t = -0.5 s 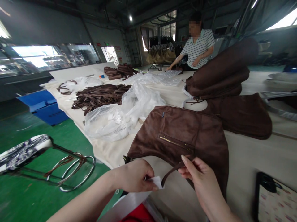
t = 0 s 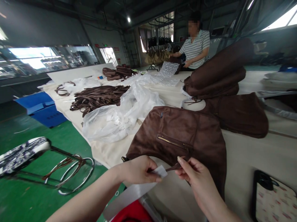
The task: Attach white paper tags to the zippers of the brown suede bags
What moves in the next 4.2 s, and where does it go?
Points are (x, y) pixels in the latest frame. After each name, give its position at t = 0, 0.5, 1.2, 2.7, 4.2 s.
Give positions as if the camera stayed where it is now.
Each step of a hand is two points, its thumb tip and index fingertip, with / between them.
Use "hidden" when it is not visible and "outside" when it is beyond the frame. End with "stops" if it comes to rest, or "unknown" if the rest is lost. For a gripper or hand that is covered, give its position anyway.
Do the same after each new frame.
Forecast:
long white paper sleeve: (135, 191) (146, 182) (148, 182) (162, 162) hidden
brown leather zipper pull cord: (174, 168) (177, 162) (179, 165) (186, 151) hidden
left hand: (161, 183)/(150, 183) (173, 165)/(159, 168) (179, 160)/(165, 166) (184, 147)/(178, 154) (180, 158)/(184, 148)
right hand: (179, 159)/(178, 161) (178, 157)/(185, 172) (180, 156)/(180, 164) (190, 154)/(191, 150) (185, 148)/(187, 158)

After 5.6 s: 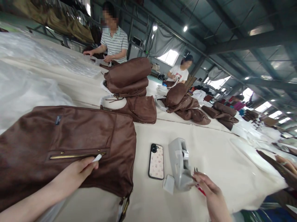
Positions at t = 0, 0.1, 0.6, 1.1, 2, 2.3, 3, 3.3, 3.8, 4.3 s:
long white paper sleeve: (63, 199) (62, 200) (54, 208) outside (44, 221) (44, 219) (42, 221) (49, 220) (97, 164) (97, 162)
small piece of clear tape: hidden hidden (193, 185) (161, 178) (94, 163) (93, 168) (94, 166) hidden hidden hidden
left hand: (96, 165)/(95, 169) (96, 165)/(95, 169) (95, 164)/(94, 170) (92, 170)/(95, 174) (92, 169)/(94, 174) (95, 156)/(91, 170) (98, 160)/(91, 176) (95, 161)/(95, 172) (90, 179)/(93, 176) (90, 171)/(92, 172)
right hand: (197, 178)/(194, 177) (197, 179)/(195, 178) (198, 193)/(197, 195) unknown

